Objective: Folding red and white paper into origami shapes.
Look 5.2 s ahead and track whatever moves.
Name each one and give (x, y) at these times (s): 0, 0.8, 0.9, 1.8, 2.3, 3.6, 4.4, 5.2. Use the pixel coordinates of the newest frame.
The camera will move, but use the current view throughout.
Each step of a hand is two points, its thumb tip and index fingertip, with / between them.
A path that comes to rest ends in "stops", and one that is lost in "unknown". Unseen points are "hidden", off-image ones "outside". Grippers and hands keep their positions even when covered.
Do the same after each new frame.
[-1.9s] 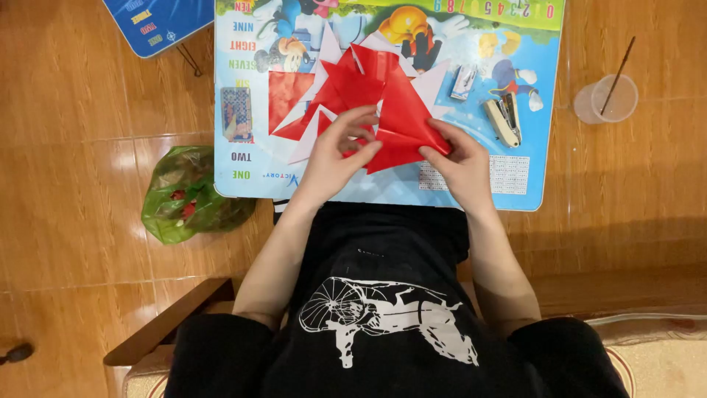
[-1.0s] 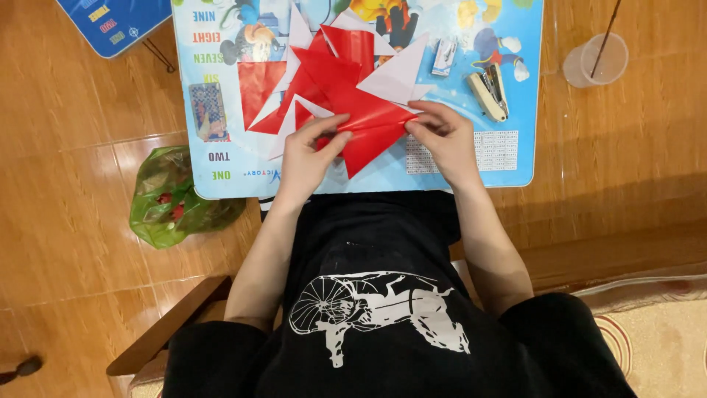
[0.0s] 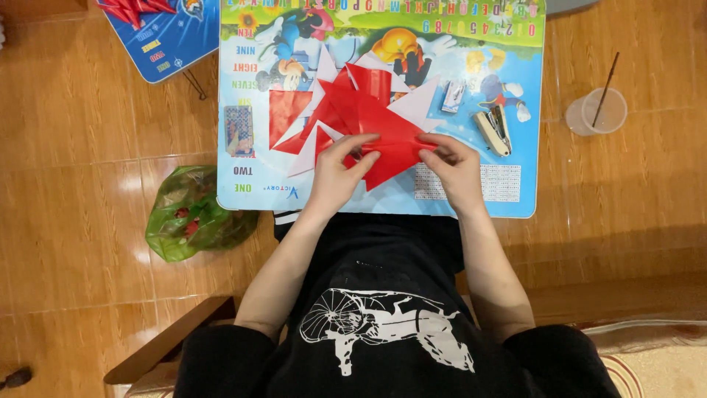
red origami paper sheet: (389, 146) (402, 156) (398, 156) (415, 150) (416, 151) (402, 176) (368, 144) (399, 189)
left hand: (378, 157)/(376, 136) (382, 154)/(379, 147) (382, 152)/(383, 145) (390, 139)/(390, 138) (389, 141)/(391, 146) (410, 167)/(409, 159) (343, 119)/(343, 118) (401, 188)/(398, 166)
right hand: (422, 154)/(421, 139) (433, 155)/(436, 146) (436, 154)/(439, 148) (444, 138)/(439, 134) (445, 137)/(443, 137) (411, 167)/(418, 163) (437, 159)/(440, 148) (402, 196)/(404, 186)

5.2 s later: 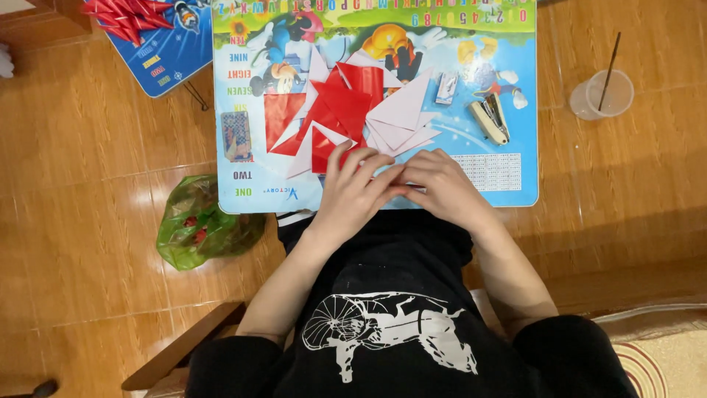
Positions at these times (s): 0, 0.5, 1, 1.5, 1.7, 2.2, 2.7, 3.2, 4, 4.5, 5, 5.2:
red origami paper sheet: (395, 186) (386, 169) (384, 163) (392, 162) (400, 166) stops
left hand: (396, 185)/(391, 163) (371, 168)/(366, 161) (385, 190)/(397, 170) (398, 185)/(398, 175) (399, 177)/(397, 171) (398, 175)/(394, 171) (396, 168)/(391, 164) (394, 165)/(390, 161) stops
right hand: (399, 193)/(401, 182) (414, 178)/(413, 168) (429, 178)/(415, 166) (418, 190)/(410, 172) (419, 189)/(411, 169) (418, 187)/(412, 170) (420, 189)/(410, 167) stops

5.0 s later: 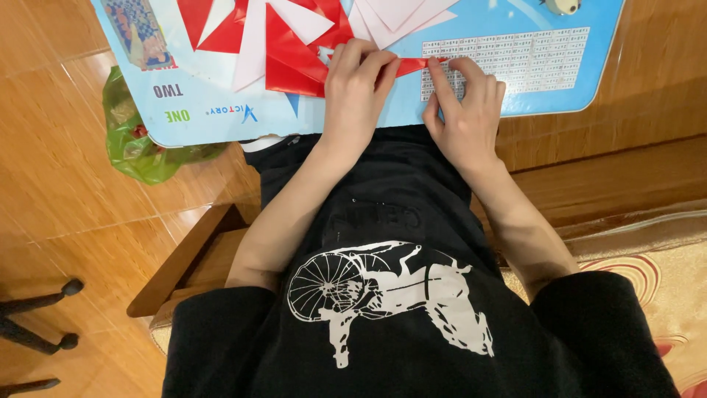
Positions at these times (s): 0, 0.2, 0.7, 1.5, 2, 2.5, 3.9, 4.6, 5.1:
red origami paper sheet: (407, 66) (408, 65) (409, 64) (384, 63) (376, 61) (379, 70) (357, 68) (347, 72) (366, 88)
left hand: (395, 62)/(388, 56) (396, 61)/(390, 55) (395, 60)/(387, 49) (399, 106)/(398, 62) (394, 106)/(392, 66) (369, 105)/(359, 69) (380, 129)/(382, 68) (393, 128)/(379, 73) (378, 104)/(380, 86)
right hand: (439, 94)/(432, 59) (439, 92)/(433, 57) (446, 92)/(442, 57) (446, 92)/(441, 57) (422, 105)/(412, 63) (423, 108)/(410, 67) (421, 104)/(414, 75) (462, 85)/(459, 61) (416, 102)/(408, 79)

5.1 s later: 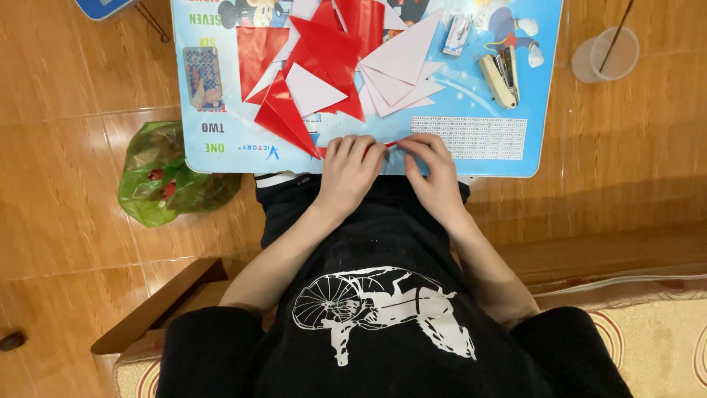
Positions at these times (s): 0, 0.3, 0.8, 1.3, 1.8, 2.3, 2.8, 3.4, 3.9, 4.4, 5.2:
red origami paper sheet: (370, 147) (388, 123) (414, 131) (416, 120) (411, 132) (395, 113) (409, 117) (409, 119) (407, 101) (401, 110) (415, 143)
left hand: (378, 159)/(381, 145) (397, 126)/(387, 122) (409, 128)/(396, 102) (403, 128)/(397, 115) (399, 121)/(406, 118) (388, 109)/(388, 94) (399, 115)/(408, 111) (402, 121)/(414, 119) (375, 101)/(388, 105) (390, 121)/(395, 99) (400, 138)/(406, 123)
right hand: (406, 160)/(401, 143) (400, 167)/(421, 118) (423, 142)/(422, 121) (435, 130)/(448, 102) (419, 132)/(420, 123) (408, 131)/(421, 98) (442, 98)/(439, 98) (487, 84)/(447, 98) (463, 96)/(469, 83) (398, 132)/(406, 129) (417, 129)/(416, 142)

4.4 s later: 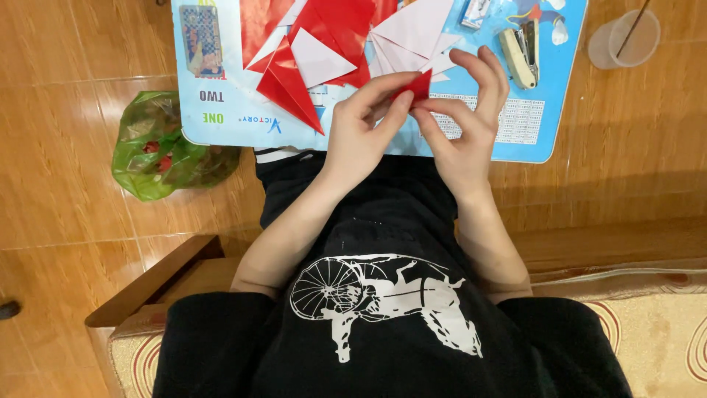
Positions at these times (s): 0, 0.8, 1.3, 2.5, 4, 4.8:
red origami paper sheet: (418, 88) (430, 125) (431, 131) (433, 93) (452, 80) (449, 101)
left hand: (406, 100)/(412, 76) (415, 118)/(424, 102) (406, 129)/(421, 116) (416, 93)/(417, 73) (410, 98)/(416, 76) (426, 146)/(447, 112)
right hand: (413, 112)/(421, 109) (433, 110)/(431, 124) (440, 105)/(419, 108) (445, 98)/(435, 90) (438, 101)/(433, 94) (460, 91)/(447, 119)

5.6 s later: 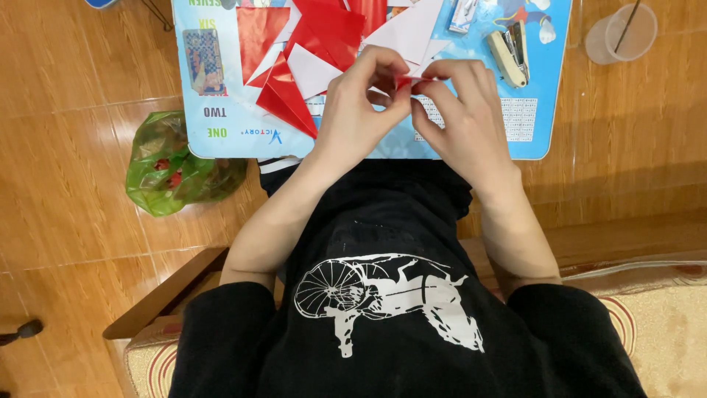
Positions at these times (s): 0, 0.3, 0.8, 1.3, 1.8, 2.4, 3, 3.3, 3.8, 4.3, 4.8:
red origami paper sheet: (407, 83) (425, 44) (450, 63) (436, 68) (432, 69) (438, 102) (444, 92) (455, 97) (448, 96) (451, 87) (442, 80)
left hand: (407, 88)/(405, 63) (390, 63)/(390, 41) (417, 84)/(427, 55) (439, 85)/(433, 67) (413, 74)/(416, 54) (416, 110)/(425, 89) (419, 86)/(423, 59) (412, 101)/(439, 71) (418, 104)/(435, 83) (426, 101)/(440, 57) (421, 66)/(425, 40)
right hand: (416, 104)/(422, 86) (460, 80)/(474, 44) (444, 71)/(443, 59) (454, 72)/(462, 65) (450, 74)/(462, 64) (458, 81)/(453, 103) (453, 97)/(450, 97) (472, 85)/(459, 92) (456, 95)/(441, 90) (445, 94)/(438, 84) (432, 89)/(432, 77)

